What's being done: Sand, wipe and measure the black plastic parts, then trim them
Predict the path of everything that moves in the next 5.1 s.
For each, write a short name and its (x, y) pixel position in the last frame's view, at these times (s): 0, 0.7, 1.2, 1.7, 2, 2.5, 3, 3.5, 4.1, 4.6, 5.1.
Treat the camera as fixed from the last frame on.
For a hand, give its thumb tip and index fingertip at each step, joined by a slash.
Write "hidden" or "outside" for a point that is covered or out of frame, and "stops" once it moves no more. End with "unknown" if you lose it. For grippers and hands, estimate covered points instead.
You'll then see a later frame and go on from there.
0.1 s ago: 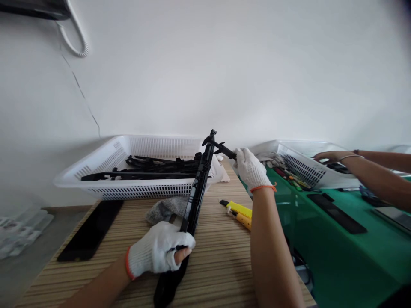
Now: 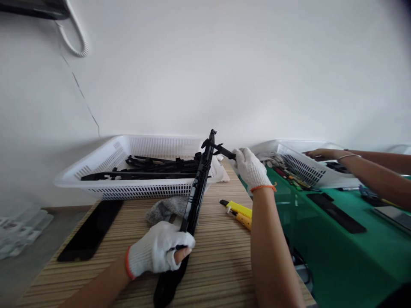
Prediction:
long black plastic part: (191, 216) (190, 215) (189, 210) (195, 203) (195, 205) (186, 197) (190, 196) (194, 188) (182, 174) stops
black caliper: (228, 153) (229, 154) (226, 183) (222, 211) (220, 227) (205, 222) (198, 209) (212, 217) (204, 220) stops
orange-handled electric tool: (243, 220) (243, 220) (243, 220) (243, 220) (243, 220) (243, 220) (243, 220) (243, 220) (253, 231) stops
left hand: (190, 251)/(183, 254) (189, 242)/(184, 249) (186, 236)/(188, 239) (194, 265)/(197, 231) (191, 284)/(201, 220) (187, 249)/(194, 214) (190, 253)/(191, 241) (194, 268)/(197, 241) (187, 238)/(193, 219) (193, 246)/(198, 222) (193, 243)/(199, 220)

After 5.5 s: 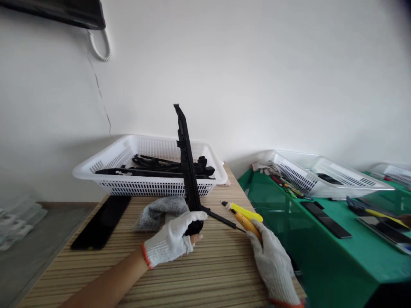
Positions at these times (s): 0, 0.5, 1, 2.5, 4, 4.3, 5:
yellow utility knife: (243, 211) (243, 211) (243, 211) (228, 243) (217, 251) (218, 249) (218, 245)
left hand: (198, 235)/(204, 217) (198, 236)/(204, 217) (199, 236)/(204, 217) (203, 229)/(212, 226) (197, 213)/(206, 219) (196, 212)/(205, 217) (197, 210)/(204, 215)
right hand: (252, 231)/(251, 222) (253, 229)/(254, 226) (246, 224)/(244, 219) (222, 257)/(216, 245) (215, 265)/(208, 250) (214, 262)/(209, 248) (213, 260)/(209, 244)

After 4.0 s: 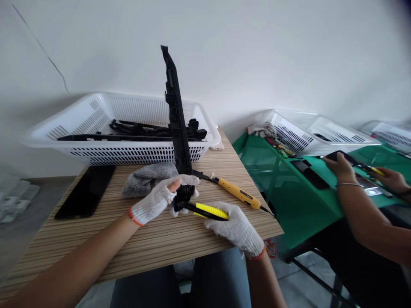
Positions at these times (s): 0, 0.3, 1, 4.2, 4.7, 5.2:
long black plastic part: (179, 135) (179, 134) (177, 133) (169, 146) (175, 150) (179, 156)
yellow utility knife: (207, 210) (208, 208) (208, 205) (211, 206) (209, 211) (212, 204)
left hand: (185, 177)/(196, 182) (183, 177)/(195, 181) (184, 175)/(194, 179) (182, 170)/(179, 179) (184, 172)/(181, 185) (179, 173)/(177, 187)

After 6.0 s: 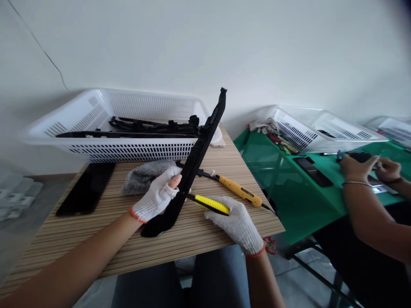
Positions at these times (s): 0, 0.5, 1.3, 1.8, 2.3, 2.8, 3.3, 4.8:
long black plastic part: (192, 166) (192, 168) (186, 172) (190, 170) (185, 170) (179, 170) (178, 168) (182, 177)
left hand: (183, 174)/(184, 182) (183, 175)/(181, 186) (189, 182)/(176, 191) (182, 172)/(179, 187) unknown

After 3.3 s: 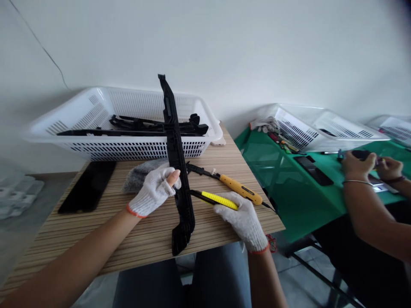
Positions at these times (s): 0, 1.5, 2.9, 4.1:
long black plastic part: (179, 166) (182, 175) (184, 182) (184, 186)
left hand: (181, 170)/(170, 189) (186, 166)/(180, 167) (184, 177)/(181, 174) (184, 179)/(177, 176)

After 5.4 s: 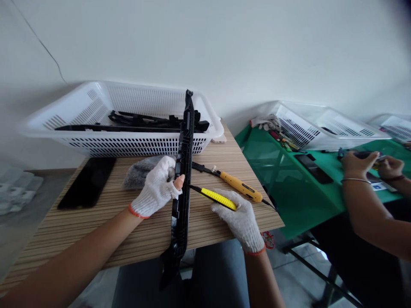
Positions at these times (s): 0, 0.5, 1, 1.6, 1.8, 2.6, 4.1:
yellow utility knife: (216, 198) (209, 202) (210, 204) (206, 204) (205, 204) (208, 198) (209, 198)
left hand: (185, 176)/(175, 174) (189, 176)/(176, 174) (185, 177)/(186, 164) (189, 180)/(190, 162) (188, 179)/(190, 162) (185, 202)/(193, 172) (198, 185)/(189, 187)
right hand: (210, 205)/(208, 193) (204, 210)/(202, 194) (205, 210)/(203, 196) (203, 213)/(201, 196) (202, 213)/(201, 195) (205, 206)/(205, 190) (206, 204)/(206, 190)

